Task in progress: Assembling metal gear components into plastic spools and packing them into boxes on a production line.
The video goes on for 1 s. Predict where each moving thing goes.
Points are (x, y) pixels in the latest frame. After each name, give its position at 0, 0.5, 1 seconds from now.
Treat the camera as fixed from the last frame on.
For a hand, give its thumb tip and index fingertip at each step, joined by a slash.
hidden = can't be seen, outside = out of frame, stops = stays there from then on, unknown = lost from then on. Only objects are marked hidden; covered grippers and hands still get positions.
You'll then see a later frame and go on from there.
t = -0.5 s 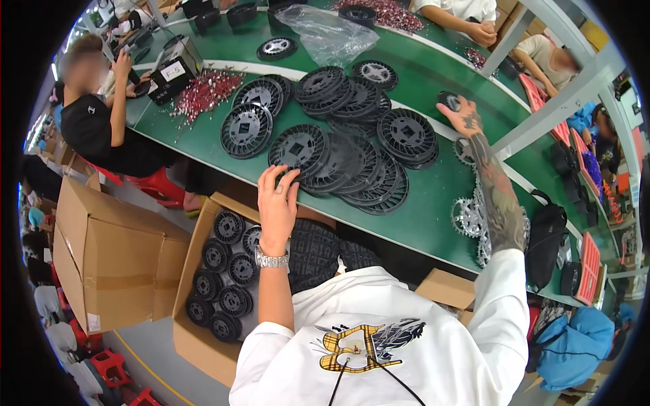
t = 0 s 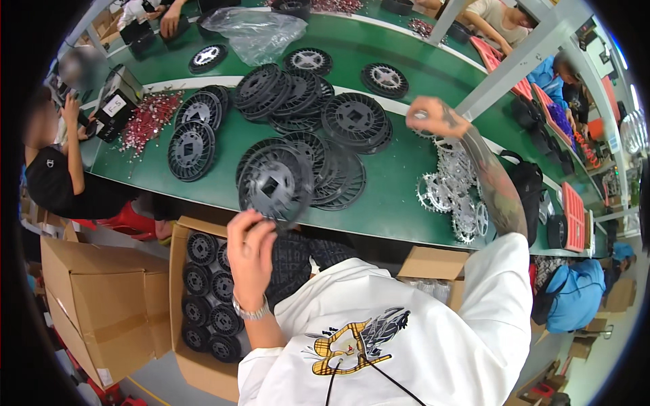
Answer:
black slotted plastic disc: (274, 186) (372, 224) (374, 226)
silver metal gear: (435, 192) (435, 192) (394, 175)
left hand: (271, 233)/(269, 224) (358, 268)/(365, 256) (360, 266)/(369, 258)
right hand: (410, 125)/(410, 117) (428, 212)/(431, 199) (417, 181)/(406, 167)

